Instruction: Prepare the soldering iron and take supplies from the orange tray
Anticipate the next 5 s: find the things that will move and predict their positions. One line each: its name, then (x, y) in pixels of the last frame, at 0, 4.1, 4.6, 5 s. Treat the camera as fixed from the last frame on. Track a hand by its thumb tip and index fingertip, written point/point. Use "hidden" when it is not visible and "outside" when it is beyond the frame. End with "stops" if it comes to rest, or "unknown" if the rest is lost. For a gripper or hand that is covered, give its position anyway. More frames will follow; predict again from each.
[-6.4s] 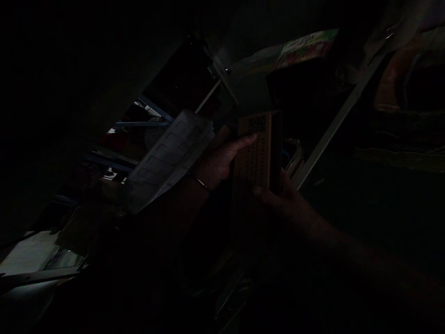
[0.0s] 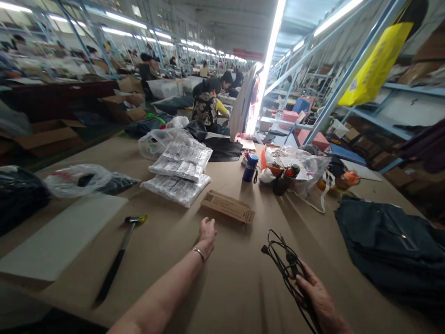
soldering iron with black cord: (295, 271) (311, 284) (305, 316) (295, 313)
right hand: (295, 274)/(294, 260) (315, 295)/(300, 269) (301, 333)/(287, 299) (318, 297)/(311, 300)

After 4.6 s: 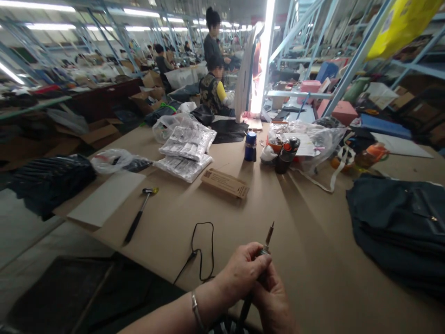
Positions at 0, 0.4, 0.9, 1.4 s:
soldering iron with black cord: (259, 267) (245, 261) (242, 276) (239, 284)
left hand: (271, 259)/(270, 260) (256, 256)/(256, 265) (250, 280)/(247, 289) (246, 290)/(244, 299)
right hand: (249, 278)/(251, 255) (276, 255)/(272, 258) (261, 261)/(257, 261) (257, 266)/(253, 268)

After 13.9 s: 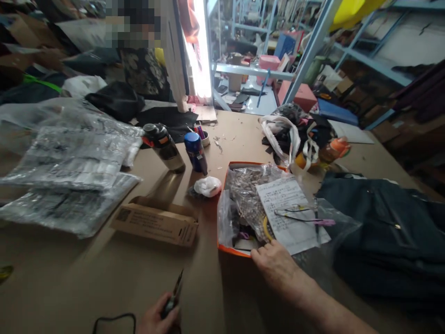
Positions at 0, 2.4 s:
soldering iron with black cord: (170, 304) (184, 324)
orange tray: (254, 212) (258, 230)
clear plastic bag of supplies: (268, 204) (277, 246)
left hand: (179, 306)/(177, 301) (268, 250)/(250, 230)
right hand: (263, 261)/(258, 263) (333, 274)/(331, 262)

